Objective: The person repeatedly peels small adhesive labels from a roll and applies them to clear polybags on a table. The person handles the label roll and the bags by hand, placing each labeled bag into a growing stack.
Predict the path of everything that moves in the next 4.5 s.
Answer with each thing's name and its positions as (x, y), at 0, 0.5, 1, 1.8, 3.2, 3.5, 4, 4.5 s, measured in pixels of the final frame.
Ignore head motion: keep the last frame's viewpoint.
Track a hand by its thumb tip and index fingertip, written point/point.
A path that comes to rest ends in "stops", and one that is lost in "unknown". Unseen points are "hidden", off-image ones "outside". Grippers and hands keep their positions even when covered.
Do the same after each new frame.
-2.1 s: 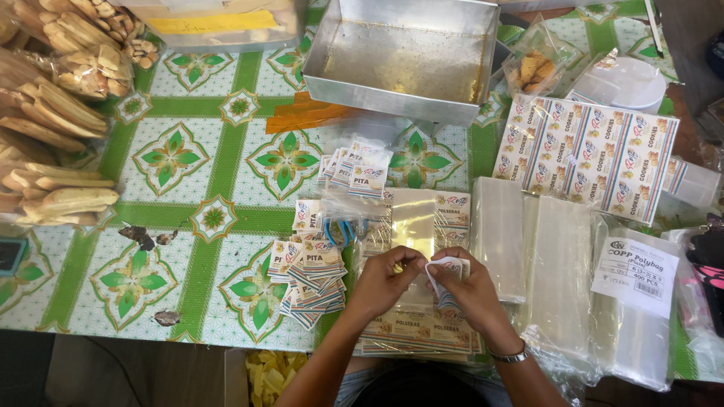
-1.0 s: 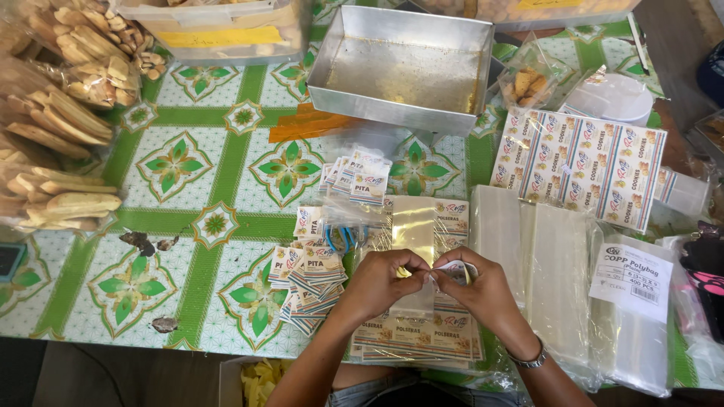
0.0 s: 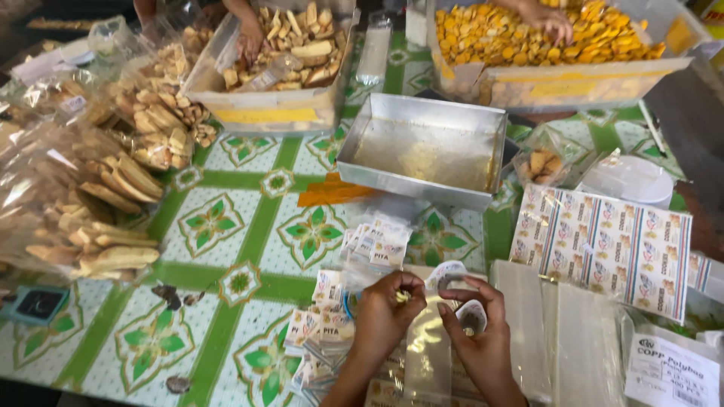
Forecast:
PITA sticker label: (446, 276) (443, 282) (451, 315) (443, 336) (428, 339) stops
curled bunch of sticker labels: (472, 317) (467, 306) (473, 331) (489, 344) (466, 349) (465, 350) hidden hidden
yellow backing paper: hidden (423, 271) (429, 303) (398, 340) (391, 345) (393, 344) hidden hidden
left hand: (422, 293)/(417, 283) (434, 302)/(429, 291) (439, 333)/(433, 326) (445, 375)/(422, 350) (410, 340)/(402, 342) (411, 340)/(403, 342) (410, 312)/(398, 310) (423, 398)/(422, 375)
right hand: (443, 307)/(468, 277) (444, 302)/(465, 272) (448, 330)/(469, 293) (463, 344)/(485, 319) (444, 345)/(464, 331) (444, 347)/(463, 334) (443, 357)/(432, 328) (440, 347)/(444, 312)

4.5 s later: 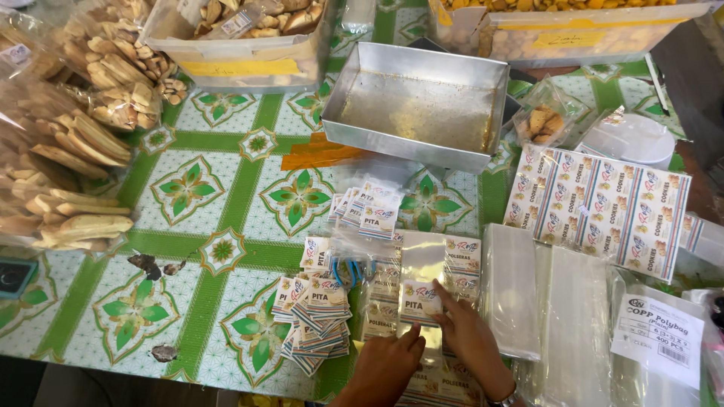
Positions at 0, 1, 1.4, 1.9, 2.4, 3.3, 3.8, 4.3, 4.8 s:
clear polybag: (421, 285) (371, 215) (382, 223) stops
PITA sticker label: (419, 303) (369, 229) (382, 224) stops
PITA sticker label: hidden (461, 329) (459, 321) (457, 321) (458, 309) (471, 289) (446, 271) (446, 288) (447, 282)
yellow backing paper: hidden hidden (409, 302) (408, 308) (412, 305) (407, 290) (416, 279) (425, 267) (411, 290)
left hand: (416, 364)/(415, 342) (359, 262)/(361, 250) (424, 306)/(424, 299) (429, 318)/(428, 308) (428, 311)/(430, 301) (431, 299)/(434, 285) (418, 277)/(415, 264) (430, 291)/(423, 284) (426, 294)/(421, 283)
right hand: (433, 313)/(437, 279) (449, 319)/(450, 294) (448, 313)/(448, 295) (443, 317)/(443, 308) (440, 309)/(443, 298) (456, 297)/(456, 286) (465, 281)/(483, 259) (439, 295)/(442, 284) (444, 296)/(444, 284)

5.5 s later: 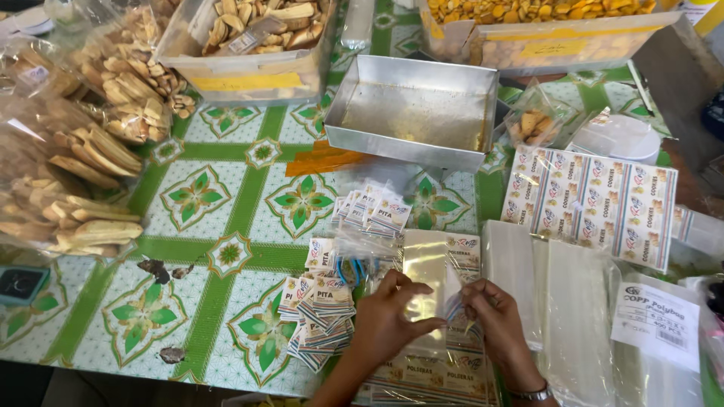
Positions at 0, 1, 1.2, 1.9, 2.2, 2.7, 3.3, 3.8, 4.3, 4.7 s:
clear polybag: (424, 288) (424, 288) (424, 288) (424, 288) (424, 288) (430, 288) (397, 202) stops
PITA sticker label: (451, 294) (434, 291) (433, 288) (432, 291) (432, 291) (431, 313) (400, 199) stops
left hand: (436, 323)/(421, 295) (420, 293)/(413, 291) (421, 292)/(414, 281) (415, 354)/(429, 327) (415, 352)/(421, 345) (443, 351)/(431, 343) (360, 237)/(364, 226) (269, 270)/(269, 253) (212, 403)/outside (272, 300)/(271, 293)
right hand: (467, 293)/(463, 297) (449, 301)/(462, 296) (448, 303)/(441, 281) (457, 307)/(459, 265) (447, 306)/(455, 267) (447, 324)/(449, 281) (475, 274)/(478, 249) (463, 292)/(461, 264) (469, 285)/(461, 270) (470, 290)/(465, 280)

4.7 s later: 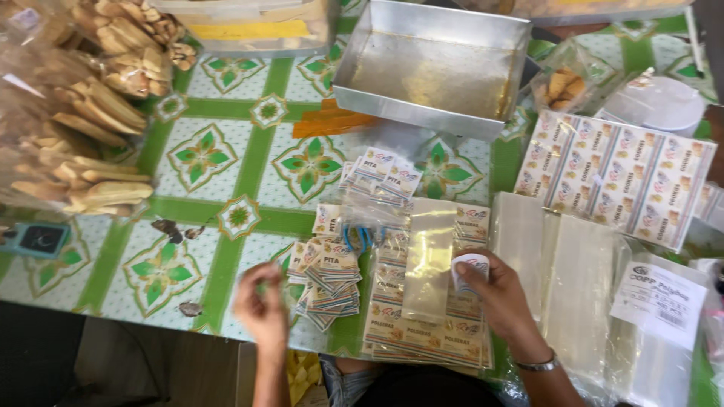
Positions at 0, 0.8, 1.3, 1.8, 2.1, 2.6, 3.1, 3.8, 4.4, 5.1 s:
PITA sticker label: (469, 271) (469, 269) (464, 273) (463, 259) (459, 255) (474, 253) (450, 258) (429, 264) stops
yellow backing paper: hidden hidden hidden hidden (443, 248) (366, 261) (380, 266) (395, 272) hidden hidden
left hand: (276, 274)/(275, 268) (440, 271)/(445, 260) (435, 279)/(435, 267) (441, 265)/(437, 259) (442, 268)/(438, 260) (358, 216)/(354, 217) (431, 259)/(425, 253) (413, 266)/(408, 264) (422, 238)/(419, 232) (419, 310)/(423, 303)
right hand: (462, 266)/(458, 257) (453, 274)/(454, 265) (451, 279)/(452, 269) (453, 276)/(456, 263) (450, 269)/(452, 257) (497, 268)/(487, 261) (478, 262)/(473, 258) (446, 272)/(464, 268) (441, 280)/(438, 256) (458, 276)/(459, 257)

